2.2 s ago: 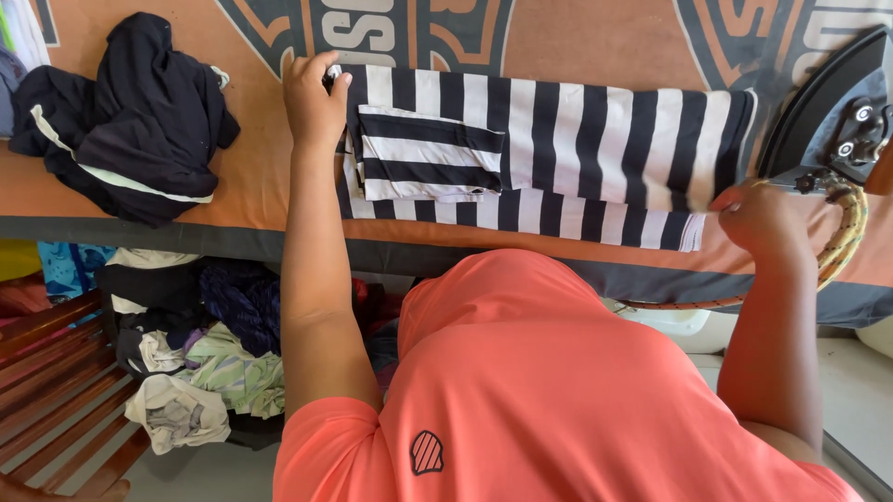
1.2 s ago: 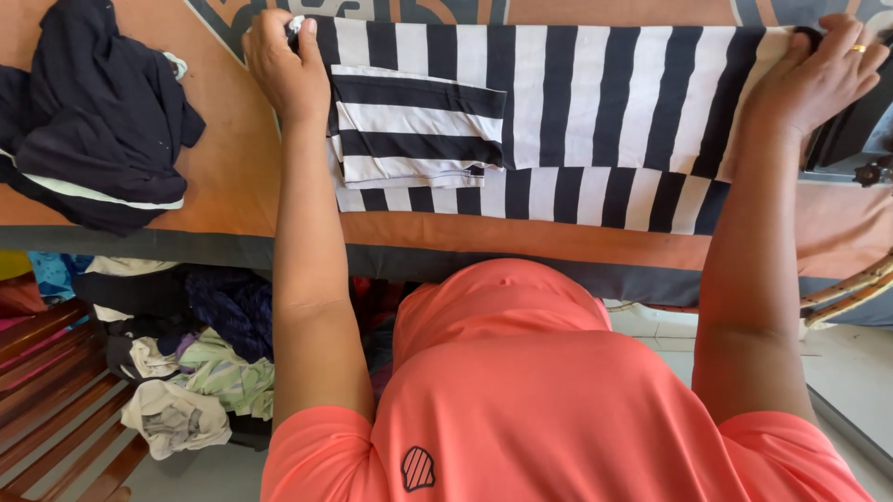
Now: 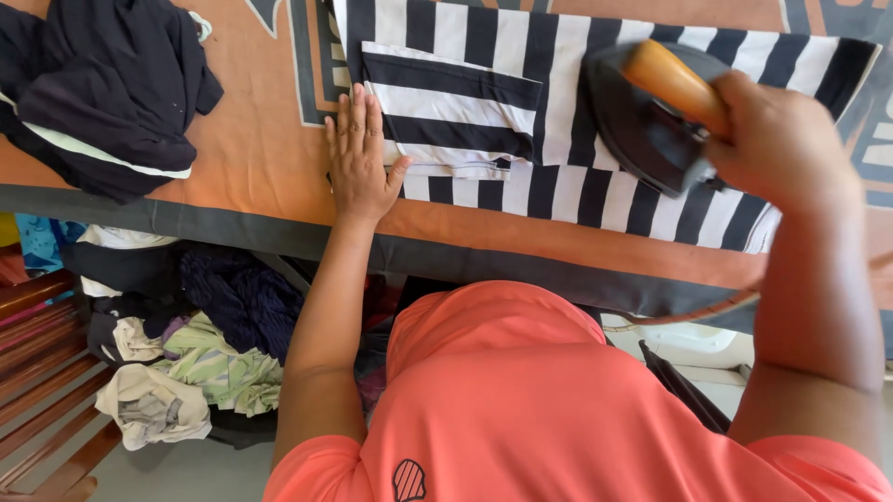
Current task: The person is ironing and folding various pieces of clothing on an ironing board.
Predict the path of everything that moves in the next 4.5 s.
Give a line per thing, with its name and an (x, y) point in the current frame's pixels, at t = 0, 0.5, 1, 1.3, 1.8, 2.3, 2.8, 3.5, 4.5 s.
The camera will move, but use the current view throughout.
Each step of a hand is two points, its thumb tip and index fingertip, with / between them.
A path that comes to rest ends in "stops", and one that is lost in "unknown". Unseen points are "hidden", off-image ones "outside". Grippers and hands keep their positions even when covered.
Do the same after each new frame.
black iron with wooden handle: (663, 109) (667, 71) (663, 77) (679, 73) stops
left hand: (410, 159)/(371, 97) (408, 159)/(368, 98) (398, 163)/(361, 115) (380, 169)/(374, 154) (376, 168)/(375, 170) stops
right hand: (709, 144)/(730, 112) (733, 82)/(736, 41) (716, 69)/(739, 25) (667, 101)/(672, 80) (527, 146)/(524, 135) (525, 147)/(529, 104) stops

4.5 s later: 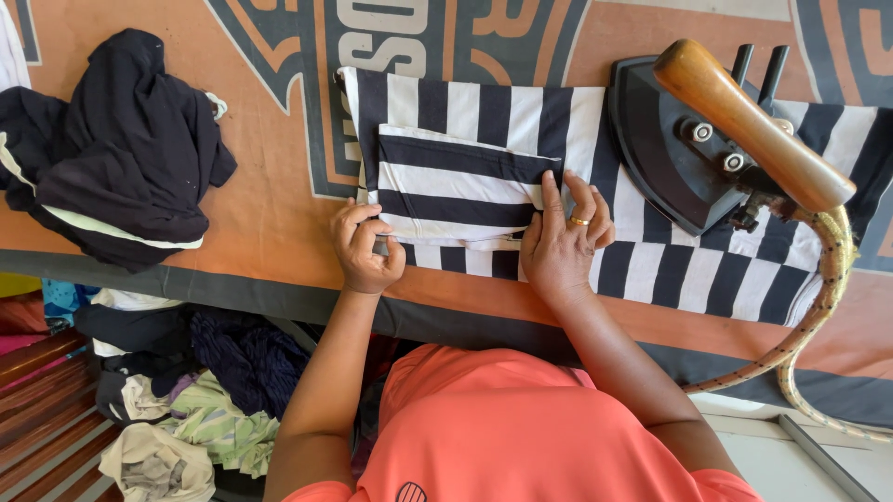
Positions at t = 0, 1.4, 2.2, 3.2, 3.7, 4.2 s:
black and white striped T-shirt: (597, 181) (596, 182) (596, 181) (587, 186) (621, 158) (617, 159)
black iron with wooden handle: (709, 139) (709, 139) (709, 139) (702, 136) (509, 177) (468, 161)
right hand: (541, 215)/(544, 175) (544, 220)/(548, 175) (544, 221)/(549, 176) (737, 174)/(751, 148) (529, 186)/(527, 188) (496, 178)/(478, 166)

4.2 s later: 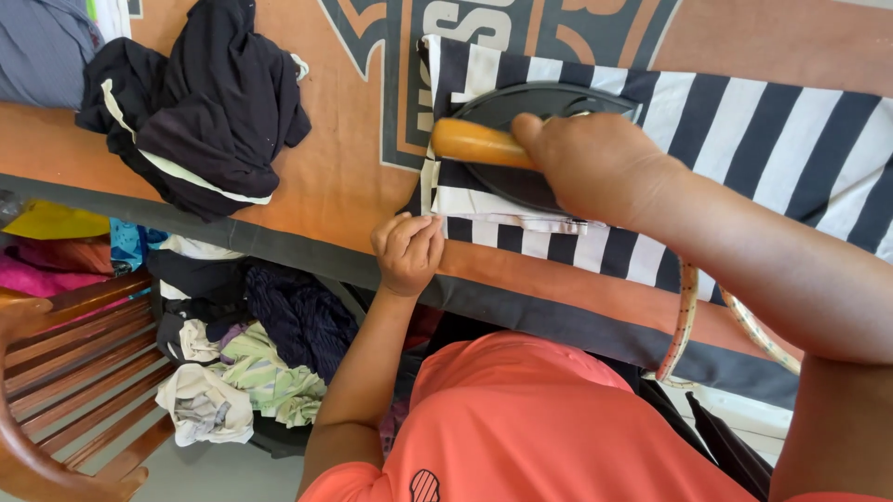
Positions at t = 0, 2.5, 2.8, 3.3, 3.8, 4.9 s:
black and white striped T-shirt: (684, 153) (677, 181) (693, 207) (803, 218) (804, 203) (668, 188)
black iron with wooden handle: (530, 144) outside stops
left hand: (435, 220)/(439, 221) (431, 226)/(408, 198) (475, 248)/(449, 213) (617, 267)/(599, 192) (700, 277)/(719, 213) (587, 81)/(564, 83)
right hand: (562, 162)/(545, 148) outside (461, 266)/(482, 181) (837, 247)/(805, 236) (879, 303)/(884, 295) (827, 132)/(844, 129)

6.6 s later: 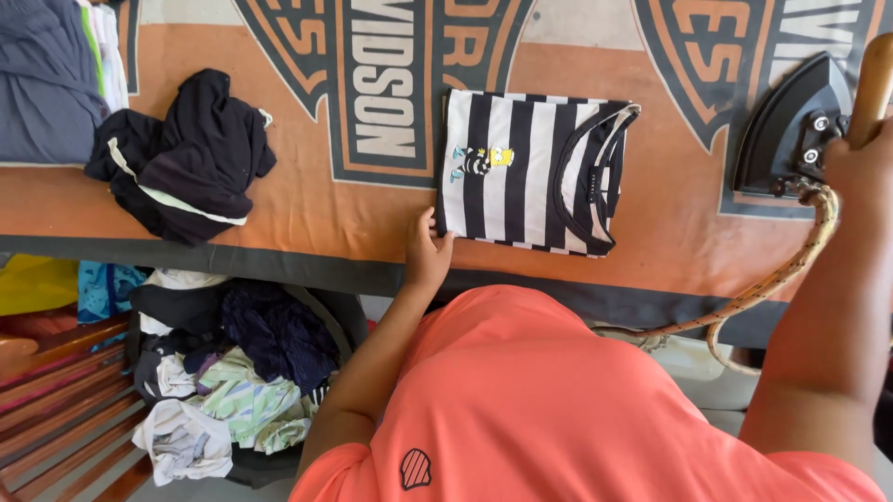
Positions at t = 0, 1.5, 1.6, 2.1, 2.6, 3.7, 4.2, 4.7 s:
black and white striped T-shirt: (530, 173) (532, 168) (534, 170) (531, 170) (527, 167) (573, 190) (593, 7) outside
black iron with wooden handle: (806, 132) (683, 122) (697, 125) (597, 203) (773, 152) (787, 149) stops
left hand: (452, 231)/(433, 209) (445, 231)/(437, 226) (445, 231)/(439, 224) (441, 233)/(436, 225) (441, 230)/(432, 221) (511, 180)/(457, 130) outside outside
right hand: (833, 132)/(870, 128) (723, 159)/(722, 131) (735, 170)/(739, 145) (629, 225)/(631, 195) (807, 175)/(821, 157) (627, 221)/(631, 212) outside unknown

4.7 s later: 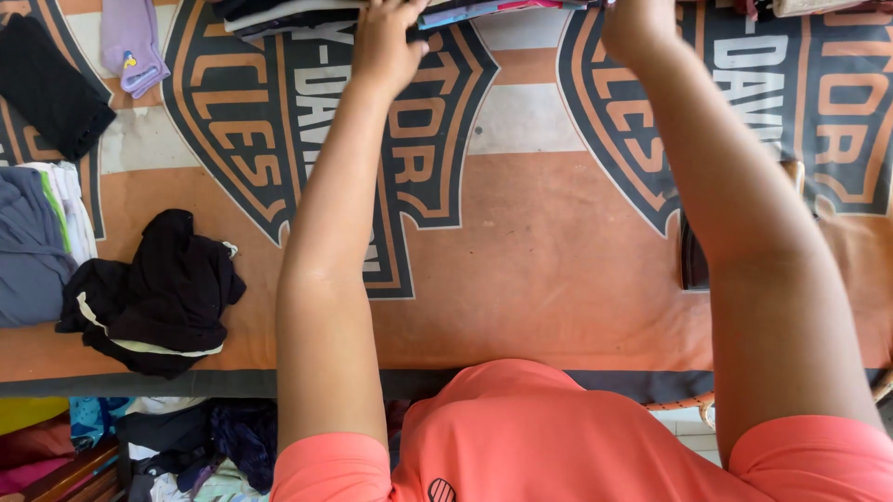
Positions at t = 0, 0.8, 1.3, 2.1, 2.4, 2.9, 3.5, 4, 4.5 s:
navy blue ribbed garment: (244, 435) (244, 435) (244, 435) (244, 435) (244, 435) (244, 435) (276, 448) hidden hidden
light green patterned garment: (223, 485) (223, 485) (223, 485) (223, 485) outside outside outside outside (247, 499)
left hand: (418, 36)/(421, 3) (478, 328)/(463, 294) (373, 426)/(340, 432) (299, 486)/outside (291, 500)/outside (294, 450)/(276, 450) (299, 488)/(301, 497) outside (388, 385)/(354, 371)

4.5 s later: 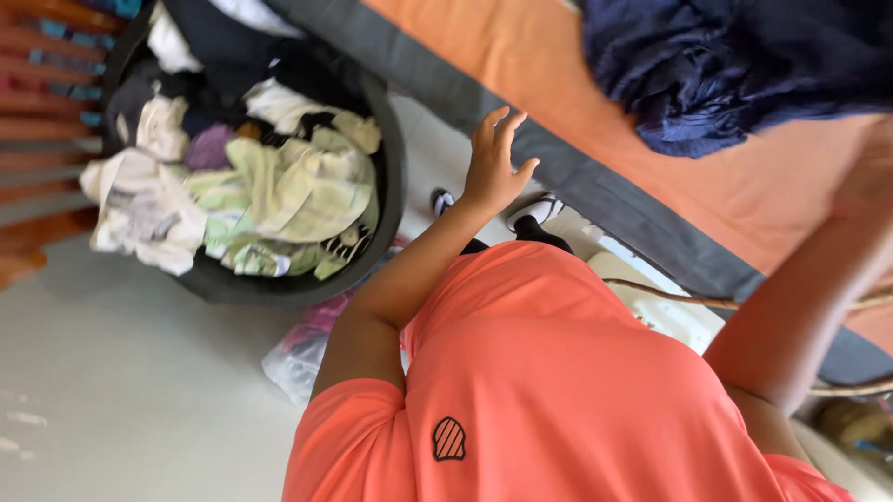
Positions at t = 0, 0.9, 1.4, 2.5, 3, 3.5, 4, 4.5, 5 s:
black iron with wooden handle: outside outside outside outside outside outside outside outside (891, 207)
navy blue ribbed garment: hidden (745, 94) (769, 89) (861, 88) outside (875, 42) (710, 61) (683, 71) (683, 91)
left hand: (533, 158)/(523, 115) (593, 74)/(608, 66) outside (675, 5)/(699, 3) outside outside (649, 121)/(654, 99) (620, 142)/(619, 129) (614, 135)/(617, 131)

